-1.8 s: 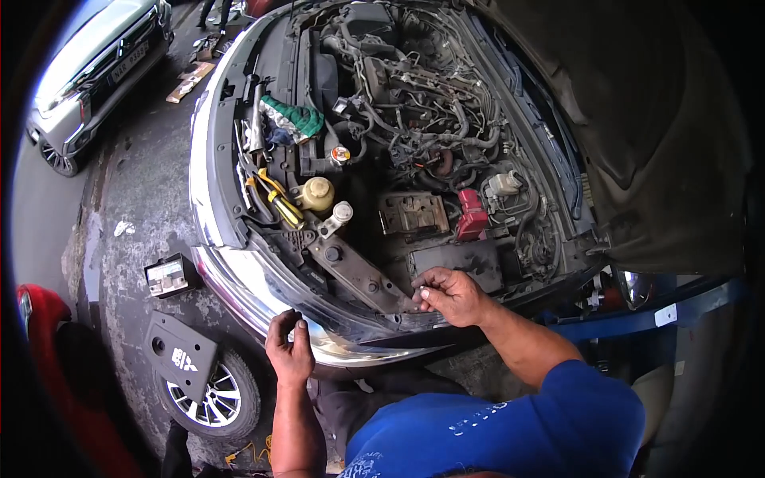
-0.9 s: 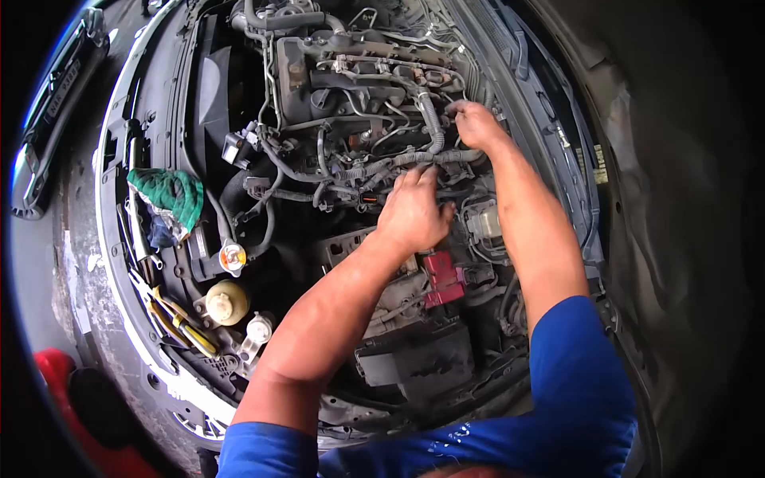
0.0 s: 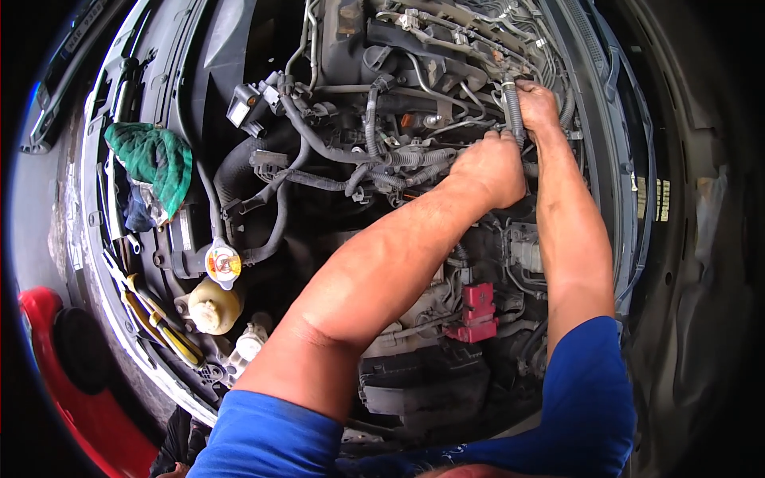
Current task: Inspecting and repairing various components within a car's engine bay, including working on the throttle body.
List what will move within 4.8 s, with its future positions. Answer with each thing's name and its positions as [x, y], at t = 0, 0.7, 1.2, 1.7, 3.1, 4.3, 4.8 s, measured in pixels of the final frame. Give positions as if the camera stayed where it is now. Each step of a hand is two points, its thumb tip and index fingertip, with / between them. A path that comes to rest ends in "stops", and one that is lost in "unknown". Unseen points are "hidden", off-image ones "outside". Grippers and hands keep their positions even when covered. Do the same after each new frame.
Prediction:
left hand: [514, 170]/[500, 140] [479, 91]/[482, 68] [471, 91]/[472, 64] [475, 97]/[477, 66] [482, 98]/[484, 67] stops
right hand: [505, 83]/[503, 82] [497, 84]/[491, 84] [492, 82]/[486, 83] [495, 87]/[489, 89] [501, 85]/[491, 83] stops

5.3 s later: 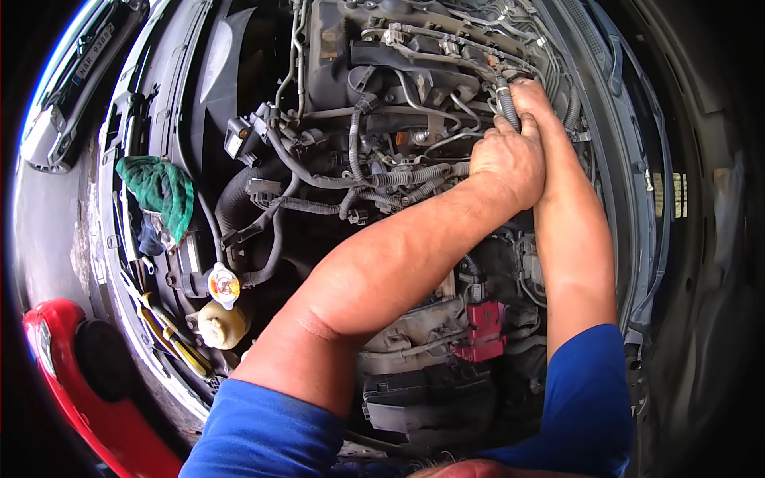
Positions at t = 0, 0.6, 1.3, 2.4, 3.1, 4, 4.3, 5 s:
left hand: [517, 160]/[504, 114] [515, 141]/[506, 110] [469, 104]/[472, 71] [474, 106]/[469, 72] stops
right hand: [497, 89]/[500, 93] [496, 79]/[493, 85] [491, 85]/[484, 86] stops

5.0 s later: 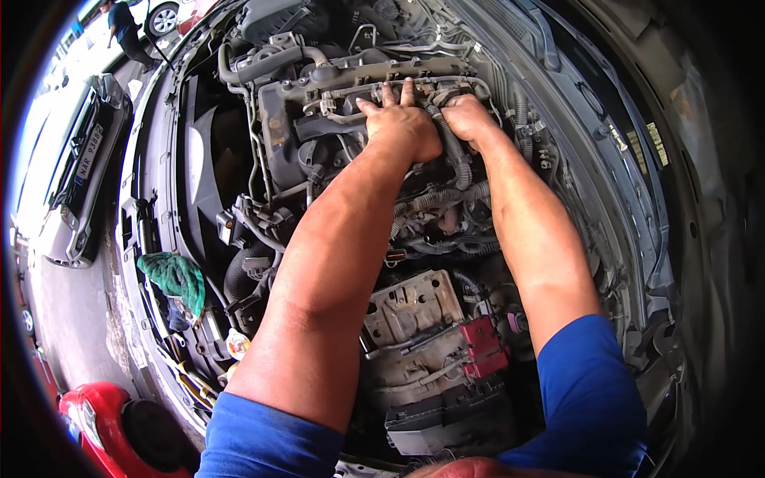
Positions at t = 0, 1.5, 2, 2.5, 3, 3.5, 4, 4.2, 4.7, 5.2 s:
left hand: [427, 140]/[421, 111] [432, 141]/[428, 107] [428, 141]/[424, 106] [419, 136]/[417, 91] [429, 140]/[426, 99] [431, 139]/[425, 100] [434, 141]/[433, 105] [427, 141]/[425, 101] unknown
right hand: [443, 113]/[443, 116] [439, 92]/[445, 113] [432, 93]/[443, 117] [420, 92]/[435, 111] [434, 96]/[443, 114] [434, 97]/[444, 117] [444, 94]/[450, 107] [432, 95]/[438, 112] [441, 93]/[448, 107] [440, 93]/[442, 108]

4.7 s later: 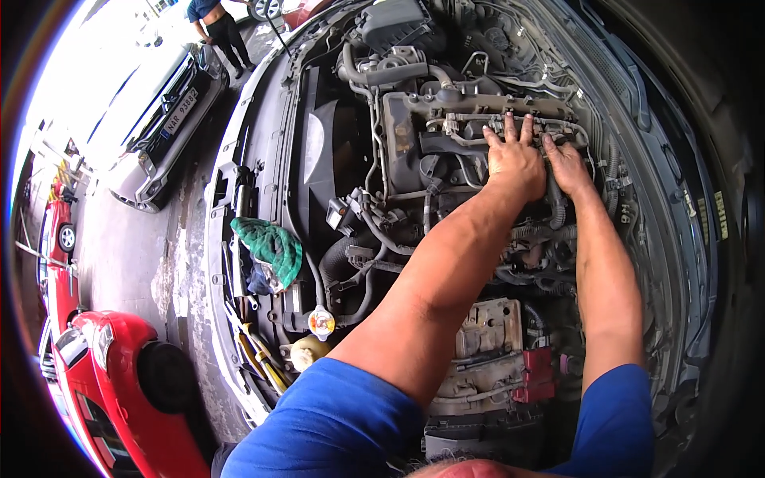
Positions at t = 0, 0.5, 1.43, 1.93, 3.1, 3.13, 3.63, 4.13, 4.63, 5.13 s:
metal socket extension bar: hidden hidden hidden hidden hidden hidden hidden hidden [226, 329] [231, 379]
right hand: [542, 133]/[544, 147] [541, 133]/[539, 147] [539, 134]/[545, 152] [552, 137]/[567, 130] [479, 422]/[486, 406] [473, 415]/[478, 399] [450, 364]/[457, 348] [428, 380]/[435, 357] [450, 402]/[464, 381] [699, 247]/[701, 244]

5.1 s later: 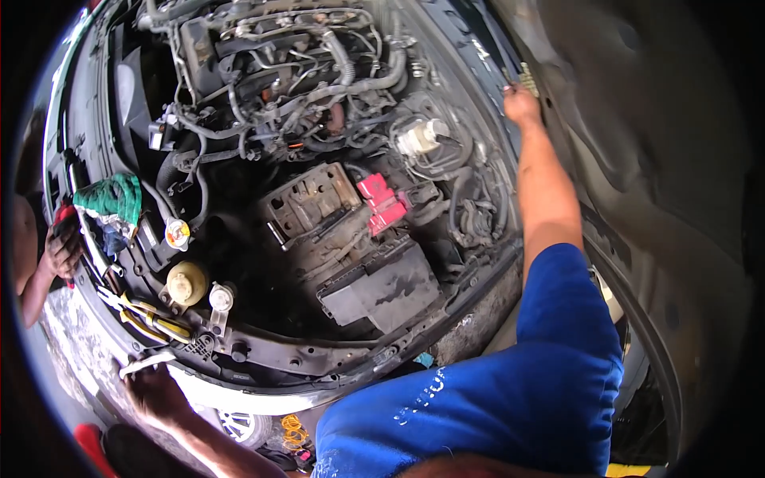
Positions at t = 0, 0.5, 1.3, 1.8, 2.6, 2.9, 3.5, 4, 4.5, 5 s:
metal socket extension bar: [147, 362] [259, 309] [312, 234] [301, 245] hidden hidden hidden hidden hidden hidden
small metal bolt: hidden hidden [320, 228] [305, 205] hidden hidden hidden hidden hidden hidden
left hand: [127, 379]/[122, 356] [250, 285]/[247, 265] [314, 236]/[322, 238] [296, 206]/[305, 202] [269, 182]/[274, 180] [305, 178]/[303, 177] [330, 217]/[326, 212] [270, 146]/[268, 144] [283, 136]/[286, 132] [283, 137]/[285, 131]
right hand: [508, 84]/[511, 84] [511, 82]/[519, 84] [325, 225]/[322, 217] [306, 213]/[296, 203] [294, 183]/[294, 181] [314, 170]/[310, 166] [293, 140]/[292, 129] [297, 141]/[292, 139] [294, 133]/[295, 133] [296, 135]/[292, 130]

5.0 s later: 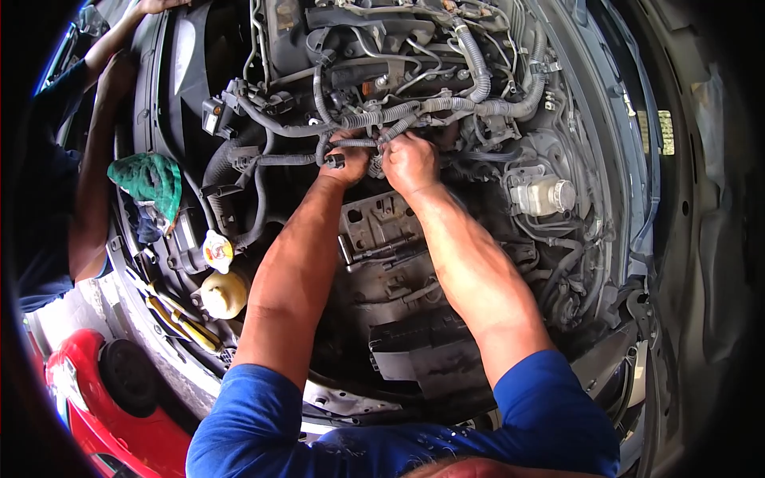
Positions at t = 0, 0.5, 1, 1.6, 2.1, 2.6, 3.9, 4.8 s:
left hand: [372, 141]/[376, 134] [371, 144]/[371, 137] [363, 140]/[366, 134] [367, 142]/[368, 139] [370, 144]/[368, 141] [362, 143]/[363, 137] [388, 137]/[386, 135] [391, 144]/[391, 131]
right hand: [388, 145]/[385, 136] [383, 146]/[387, 147] [380, 145]/[384, 148] [378, 144]/[382, 146] [387, 144]/[388, 143] [379, 145]/[382, 146] [409, 143]/[411, 142] [410, 144]/[398, 130]

